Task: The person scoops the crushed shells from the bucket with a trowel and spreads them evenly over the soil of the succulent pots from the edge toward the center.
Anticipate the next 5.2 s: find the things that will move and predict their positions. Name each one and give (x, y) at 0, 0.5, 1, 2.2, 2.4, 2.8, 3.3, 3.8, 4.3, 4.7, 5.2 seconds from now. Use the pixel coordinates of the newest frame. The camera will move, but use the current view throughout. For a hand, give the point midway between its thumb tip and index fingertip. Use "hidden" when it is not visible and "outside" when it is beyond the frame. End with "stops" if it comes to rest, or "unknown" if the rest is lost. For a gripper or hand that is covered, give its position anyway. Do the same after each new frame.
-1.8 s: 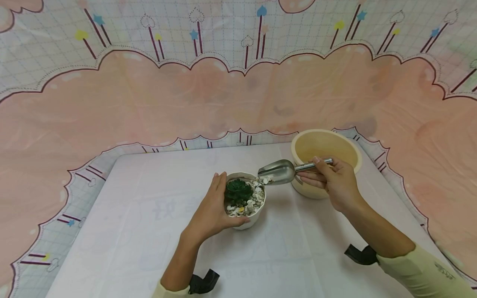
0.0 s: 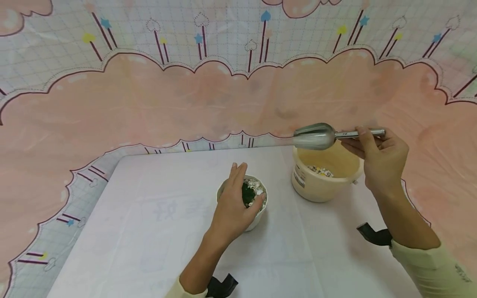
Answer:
metal scoop trowel: (324, 137) (332, 139) (327, 145) (320, 155) (321, 155) (329, 161) (333, 165) (333, 168) (330, 169) (329, 169) (321, 170)
left hand: (250, 179) (283, 174) (295, 167) (303, 165) stops
right hand: (350, 127) (349, 125) (335, 128) (314, 139) (315, 139) (320, 144) (325, 147) (328, 151) (324, 152) (324, 153) (317, 154)

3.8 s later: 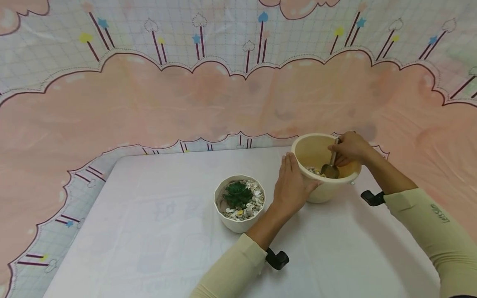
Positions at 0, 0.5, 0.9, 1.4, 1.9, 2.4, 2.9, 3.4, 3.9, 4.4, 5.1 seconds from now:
metal scoop trowel: (330, 168) (327, 169) (326, 169) (318, 170) (316, 170) (317, 169) (318, 164) (320, 156) (330, 148) (338, 146) (339, 151)
right hand: (325, 151) (321, 152) (321, 153) (314, 155) (313, 156) (314, 154) (322, 146) (331, 141) (346, 137) (357, 139) (359, 143)

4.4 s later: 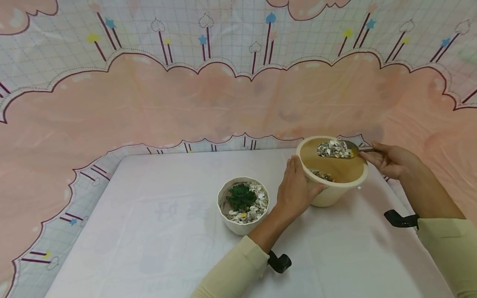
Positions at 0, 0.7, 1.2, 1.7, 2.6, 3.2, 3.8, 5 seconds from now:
metal scoop trowel: (345, 149) (345, 154) (337, 168) (327, 181) (305, 198) (294, 196) (290, 195) (287, 192)
left hand: (305, 170) (304, 170) (301, 176) (293, 183) (265, 193) (247, 197) (237, 201) (233, 200)
right hand: (365, 142) (366, 147) (360, 158) (351, 171) (330, 187) (317, 185) (312, 185) (311, 183)

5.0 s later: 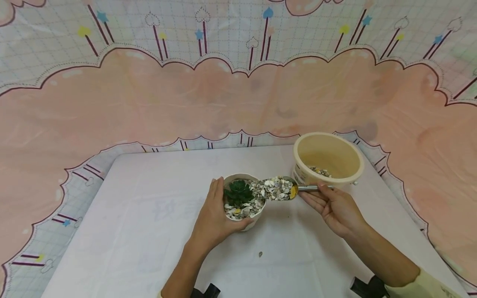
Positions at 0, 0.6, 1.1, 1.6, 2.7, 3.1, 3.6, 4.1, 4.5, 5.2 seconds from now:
metal scoop trowel: (285, 189) (284, 187) (284, 186) (282, 184) (281, 182) (281, 180) (281, 177) (280, 177) stops
right hand: (309, 179) (308, 176) (307, 177) (306, 174) (305, 171) (305, 169) (304, 166) (303, 165) (301, 161) (298, 158)

